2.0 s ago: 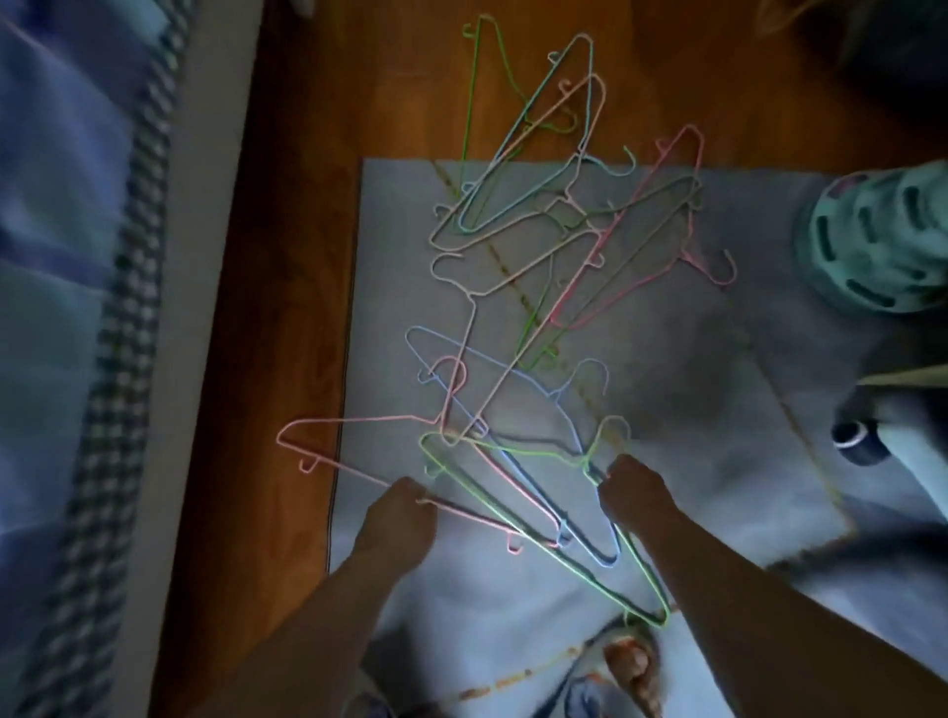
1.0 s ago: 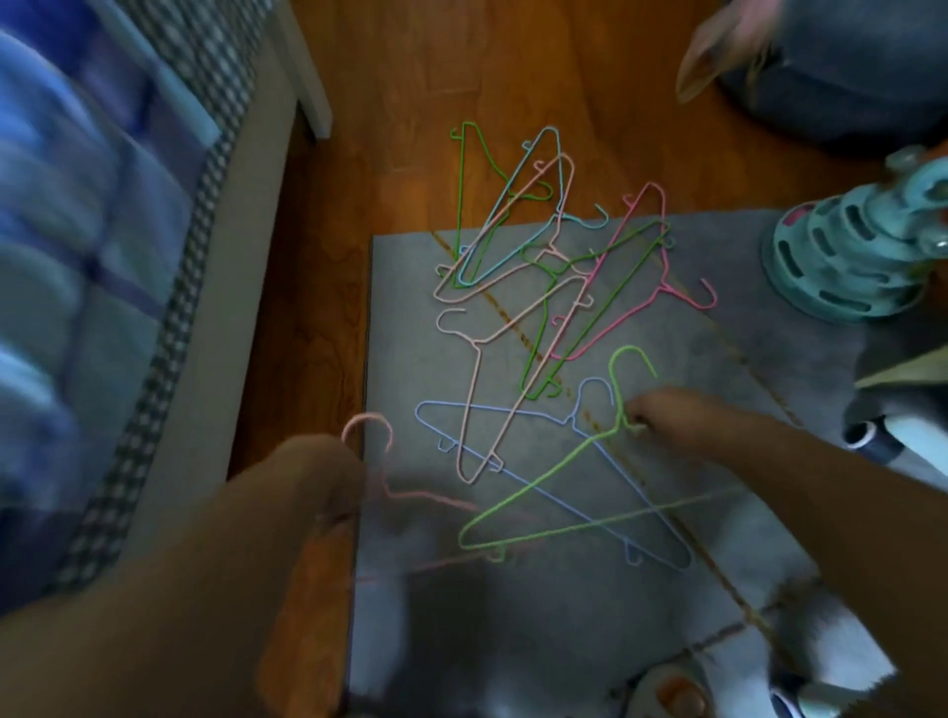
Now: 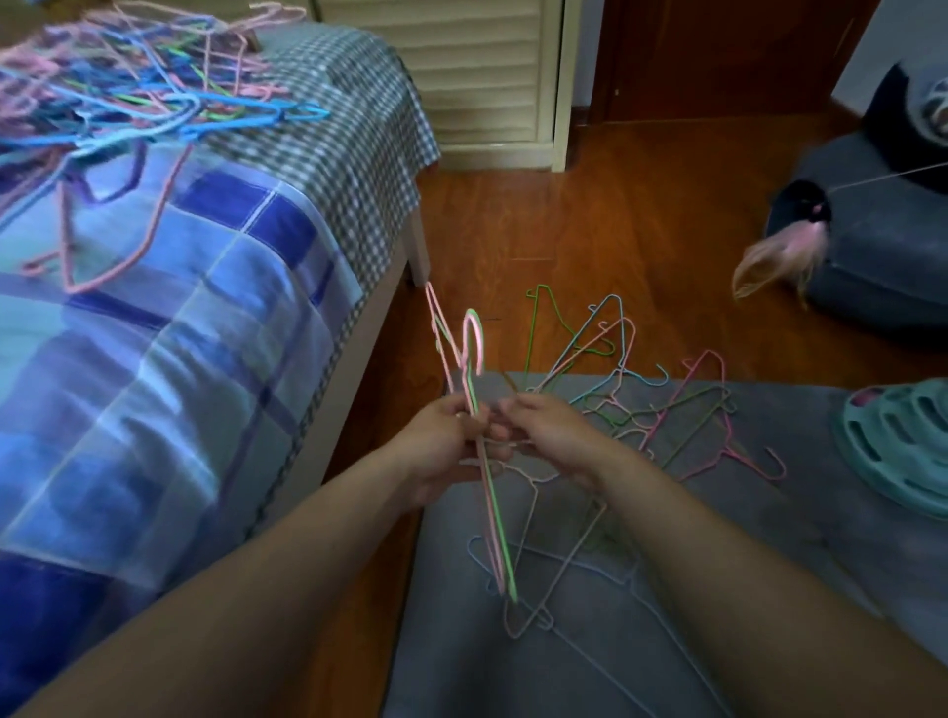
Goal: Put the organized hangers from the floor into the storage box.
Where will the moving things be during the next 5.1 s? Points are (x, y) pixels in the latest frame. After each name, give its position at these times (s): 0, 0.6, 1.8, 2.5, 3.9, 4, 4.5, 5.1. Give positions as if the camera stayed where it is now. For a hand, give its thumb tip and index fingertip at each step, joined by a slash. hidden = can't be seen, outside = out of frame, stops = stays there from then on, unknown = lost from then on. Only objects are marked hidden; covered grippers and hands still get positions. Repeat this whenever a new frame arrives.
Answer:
pink plastic hanger: (474, 441) (463, 508) (423, 396) (467, 399) (443, 381) (434, 374) (464, 321) (477, 377)
light green plastic hanger: (486, 452) (469, 508) (434, 402) (478, 399) (447, 380) (438, 374) hidden hidden
lavender blue plastic hanger: (600, 607) (607, 637) (421, 378) (471, 392) (452, 374) (444, 367) (470, 317) (479, 361)
pale pink plastic hanger: (551, 533) (551, 533) (551, 533) (551, 533) (581, 353) (570, 309) (509, 295) (571, 351)
left hand: (487, 422)/(497, 417) (469, 475)/(476, 470) (444, 349)/(452, 342) (447, 310)/(446, 317) (415, 268)/(426, 261) (421, 261)/(434, 256) (464, 227)/(464, 227) (502, 265)/(488, 274)
right hand: (506, 410)/(498, 431) (670, 638)/(658, 617) (434, 324)/(415, 338) (472, 336)/(463, 336) (551, 320)/(556, 326) (559, 262)/(554, 270) (472, 271)/(462, 231) (475, 328)/(476, 276)

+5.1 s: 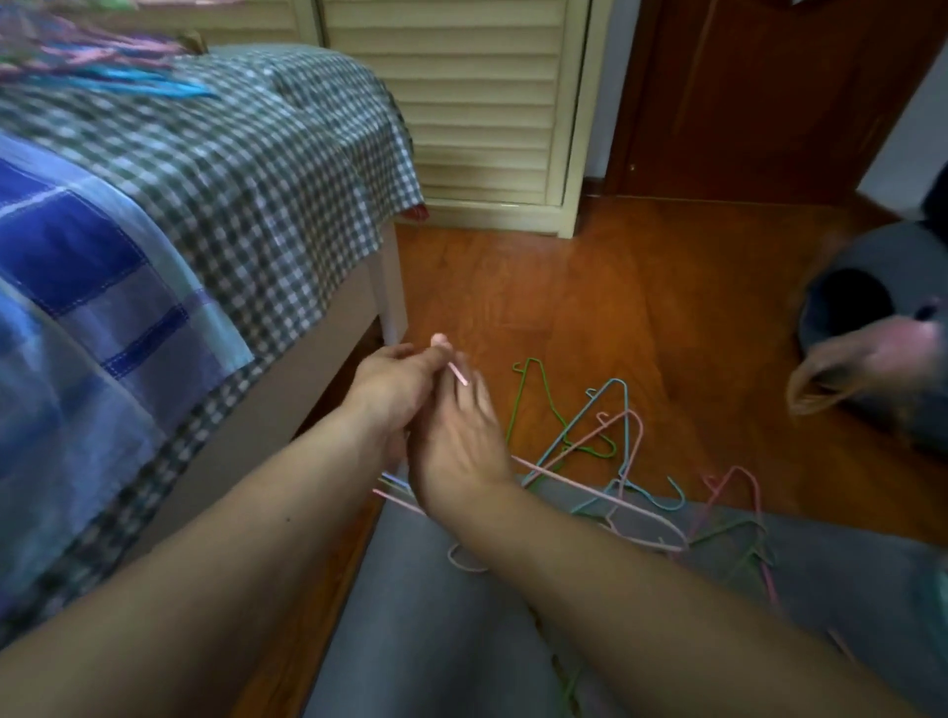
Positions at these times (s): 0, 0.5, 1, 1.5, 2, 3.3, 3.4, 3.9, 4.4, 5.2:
pink plastic hanger: (403, 500) (431, 521) (428, 560) (400, 538) (305, 575) (494, 607) (494, 602) (388, 574) (408, 538) (373, 594)
light green plastic hanger: hidden (436, 521) (436, 568) (406, 538) hidden hidden hidden hidden hidden hidden
lavender blue plastic hanger: (400, 483) (442, 521) (454, 560) (414, 538) (332, 564) (506, 609) (508, 604) (410, 566) (422, 538) (384, 594)
pale pink plastic hanger: (541, 496) (501, 445) (461, 562) (409, 548) (314, 556) hidden hidden hidden hidden hidden
green plastic hanger: hidden (633, 636) (648, 635) (624, 456) (564, 387) (540, 621) (544, 616) (419, 575) (418, 522) (389, 592)
hot pink plastic hanger: (678, 596) (678, 596) (678, 596) (678, 596) (678, 596) (699, 602) (696, 608) (653, 456) (454, 491) (410, 588)
pale pink plastic hanger: (585, 481) (585, 481) (585, 481) (585, 481) (585, 481) (585, 481) (585, 481) (585, 481) (585, 481) (580, 518)
left hand: (458, 337)/(441, 347) (405, 367)/(411, 356) (409, 385)/(428, 374) (402, 359)/(424, 362) (326, 341)/(365, 382) (550, 441)/(560, 443) (550, 440)/(559, 441) (438, 406)/(455, 406) (443, 387)/(460, 393) (405, 432)/(414, 435)
right hand: (412, 423)/(422, 348) (441, 488)/(450, 459) (596, 600)/(598, 592) (640, 440)/(661, 424) (592, 339)/(579, 353) (761, 664)/(757, 652) (722, 654)/(741, 665) (687, 501)/(697, 520) (455, 434)/(441, 443) (640, 663)/(619, 600)

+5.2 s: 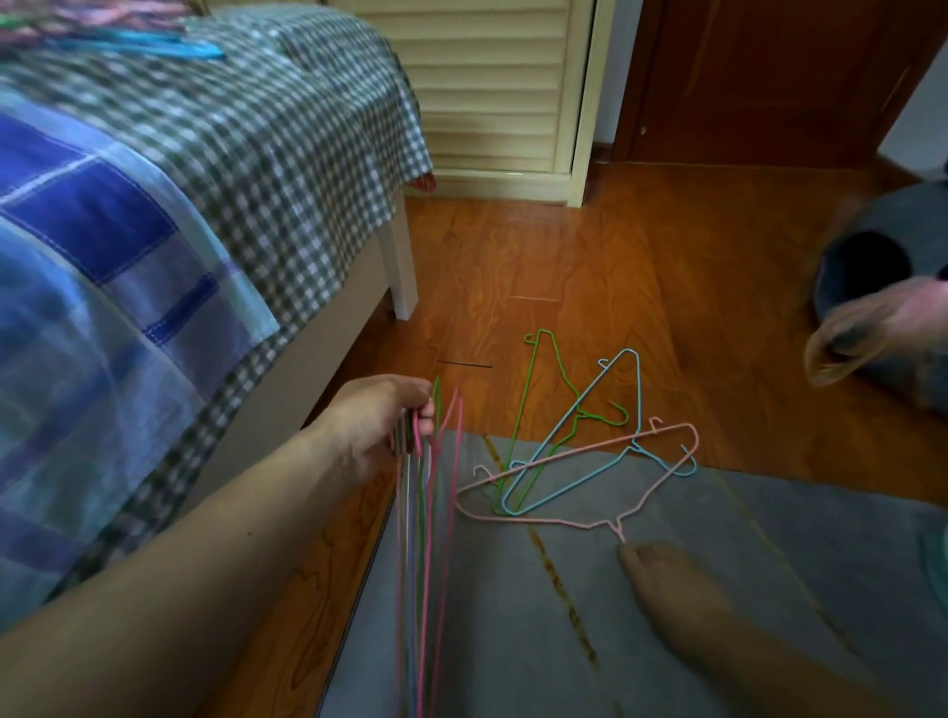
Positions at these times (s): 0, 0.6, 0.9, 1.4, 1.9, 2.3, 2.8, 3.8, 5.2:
pink plastic hanger: (401, 548) (380, 544) (377, 535) (406, 533) (383, 558) (388, 557) (411, 558) (320, 558) (370, 543)
lavender blue plastic hanger: (412, 548) (393, 543) (393, 533) (421, 531) (395, 557) (400, 556) (425, 558) (336, 556) hidden
green plastic hanger: (424, 540) (404, 542) (404, 531) (437, 529) (403, 556) (409, 555) (434, 558) hidden hidden
hot pink plastic hanger: (438, 540) (387, 547) (378, 528) (415, 532) (386, 552) (398, 548) (438, 562) (330, 569) (371, 555)
pale pink plastic hanger: (592, 481) (582, 462) (541, 402) (454, 497) (421, 547) (428, 547) (453, 557) (373, 542) (417, 538)
light blue plastic hanger: (592, 437) (592, 437) (592, 437) (592, 437) (592, 437) (640, 497) (665, 493) (513, 389) (467, 503)
left hand: (425, 397)/(435, 400) (392, 378)/(411, 368) (391, 348)/(402, 335) (402, 349)/(421, 355) (373, 397)/(390, 395) (394, 395)/(405, 390) (422, 400)/(430, 399) (319, 315)/(398, 376) (394, 320)/(417, 348)
right hand: (650, 613)/(630, 556) (601, 540)/(590, 506) (518, 319)/(506, 324) (421, 347)/(410, 331) (533, 539)/(529, 486) (592, 539)/(592, 525) (659, 565)/(656, 549) (613, 478)/(598, 470) (460, 455)/(454, 480)

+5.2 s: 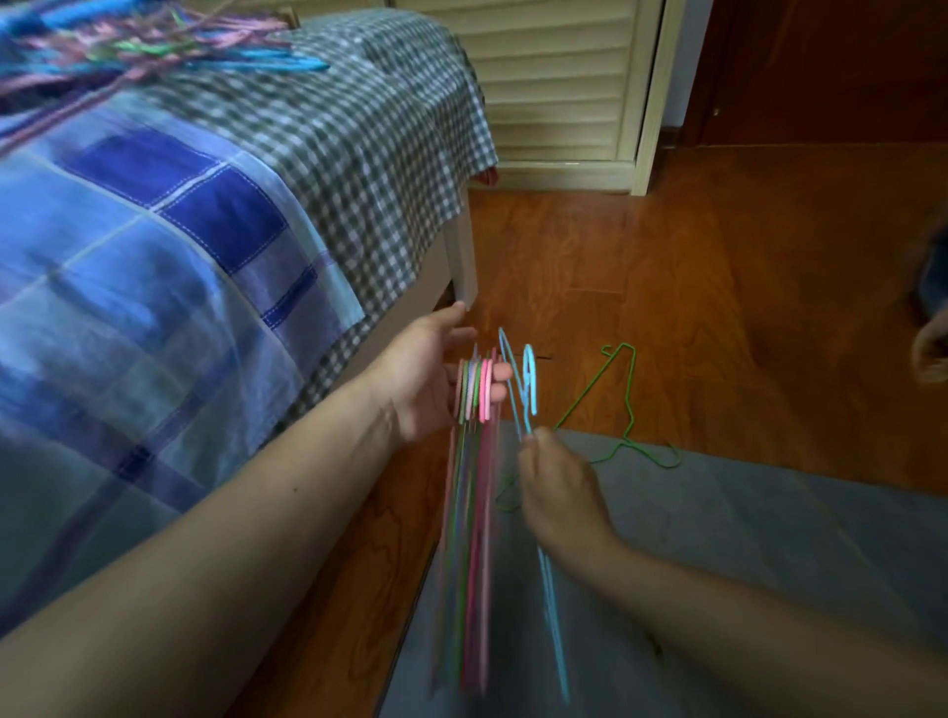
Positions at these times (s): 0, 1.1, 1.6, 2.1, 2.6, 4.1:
pink plastic hanger: (449, 518) (383, 574) (427, 564) (400, 552) (334, 398) hidden
hot pink plastic hanger: (478, 518) (408, 573) (453, 564) (432, 551) hidden hidden
light blue plastic hanger: (536, 489) (420, 572) (469, 563) (447, 553) hidden hidden
green plastic hanger: (595, 422) (576, 464) (585, 499) (639, 464) outside hidden
left hand: (473, 309)/(492, 337) (414, 417)/(429, 407) (447, 398)/(459, 395) (462, 392)/(475, 380) (395, 50)/(406, 75) unknown
right hand: (532, 441)/(525, 465) (543, 520)/(548, 516) (678, 550)/(674, 521) (717, 470)/(713, 469) (793, 138)/(770, 177) unknown

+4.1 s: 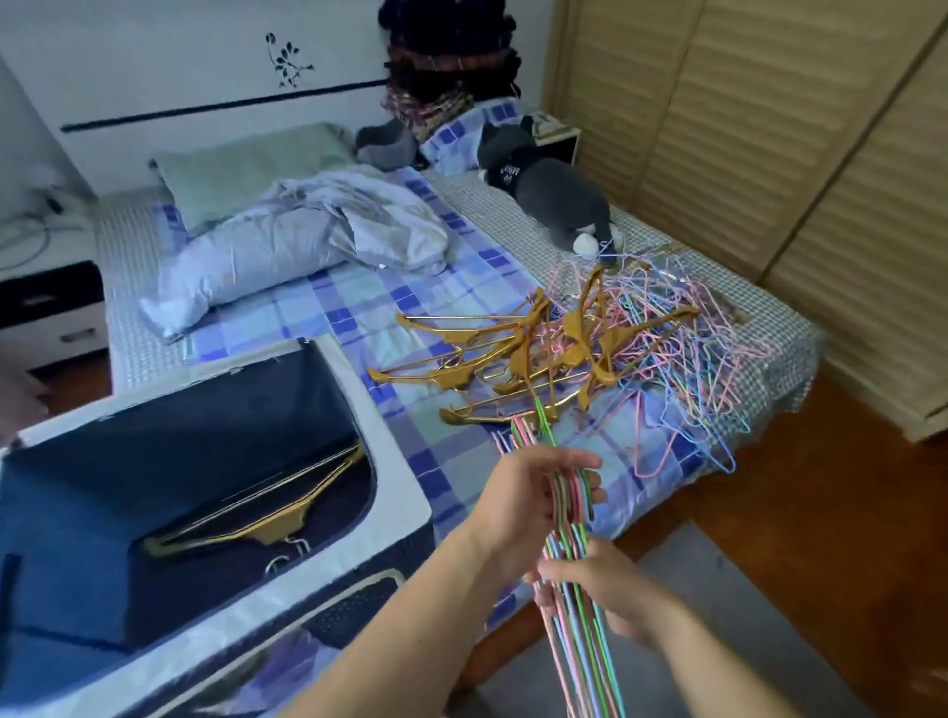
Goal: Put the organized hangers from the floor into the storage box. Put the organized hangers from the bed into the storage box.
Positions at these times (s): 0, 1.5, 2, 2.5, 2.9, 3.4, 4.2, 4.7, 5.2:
pink plastic hanger: (554, 570) (430, 448) (430, 448) (430, 448) (430, 448) (430, 448) hidden hidden hidden
gold metal hanger: (578, 329) (578, 329) (588, 317) (629, 312) (566, 345) (464, 419) (473, 436) (461, 353) (324, 399)
gold metal hanger: (630, 338) (630, 338) (630, 338) (630, 338) (630, 338) (630, 338) (663, 308) (523, 285) (370, 349)
left hand: (581, 463)/(607, 472) (485, 400)/(490, 396) (480, 424)/(487, 420) (491, 426)/(495, 422) (547, 386)/(543, 383) (519, 418)/(517, 410) (534, 417)/(528, 413) (529, 307)/(530, 323) (379, 342)/(394, 367)
right hand: (538, 577)/(541, 573) (616, 390)/(609, 393) (595, 367)/(612, 332) (623, 368)/(650, 342) (588, 396)/(588, 388) (589, 431)/(590, 436) (638, 372)/(646, 375) (550, 321)/(549, 335) (372, 363)/(374, 383)

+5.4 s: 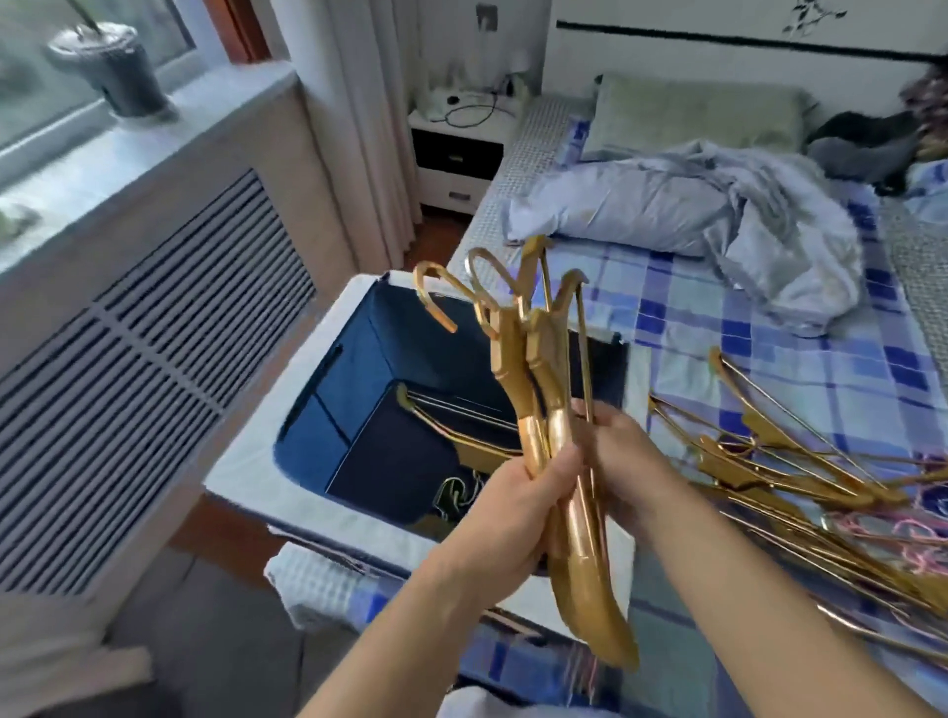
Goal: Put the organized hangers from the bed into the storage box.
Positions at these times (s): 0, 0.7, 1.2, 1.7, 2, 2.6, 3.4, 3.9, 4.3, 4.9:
gold metal hanger: (526, 415) (414, 380) (430, 344) (433, 376) (411, 417) (456, 431) (468, 407) (493, 410) stops
gold metal hanger: (566, 415) (442, 381) (483, 348) (443, 374) (417, 420) (458, 434) (467, 413) (493, 417) stops
left hand: (591, 440)/(594, 485) (403, 405)/(394, 367) (273, 274)/(347, 278) (351, 339)/(370, 341) (403, 390)/(411, 405) (374, 430)/(361, 396) (380, 413)/(383, 397) (754, 447)/(775, 453) (792, 570)/(804, 569) (833, 575)/(839, 571)
right hand: (545, 410)/(536, 419) (473, 389)/(470, 404) (484, 347)/(479, 368) (470, 359)/(472, 368) (409, 476)/(414, 440) (474, 472)/(459, 450) (487, 412)/(487, 399) (869, 547)/(851, 540) (937, 626)/(944, 592) outside/(944, 582)

